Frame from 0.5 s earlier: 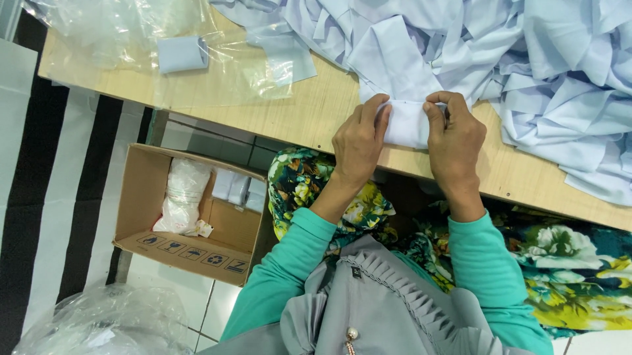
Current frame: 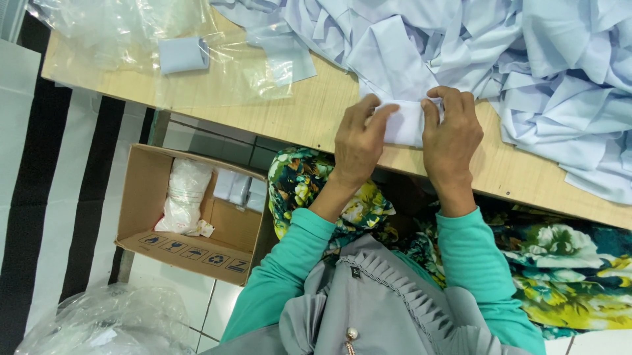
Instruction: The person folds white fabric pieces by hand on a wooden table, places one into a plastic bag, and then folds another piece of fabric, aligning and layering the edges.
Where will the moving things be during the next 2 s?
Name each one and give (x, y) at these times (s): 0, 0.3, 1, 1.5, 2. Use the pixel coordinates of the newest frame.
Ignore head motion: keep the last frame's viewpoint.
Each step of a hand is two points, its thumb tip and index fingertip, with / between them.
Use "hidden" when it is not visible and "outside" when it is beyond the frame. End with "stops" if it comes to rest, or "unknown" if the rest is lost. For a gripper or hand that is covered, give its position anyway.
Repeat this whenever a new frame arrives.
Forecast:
folded white fabric piece: (404, 123) (411, 125) (413, 105) (423, 157) (420, 158)
left hand: (387, 114)/(396, 104) (417, 144)/(416, 117) (390, 127)/(403, 103) (413, 160)/(415, 143) (409, 143)/(414, 142)
right hand: (428, 101)/(433, 96) (431, 98)/(436, 94) (472, 100)/(469, 91) (430, 151)/(434, 145) (434, 143)/(441, 132)

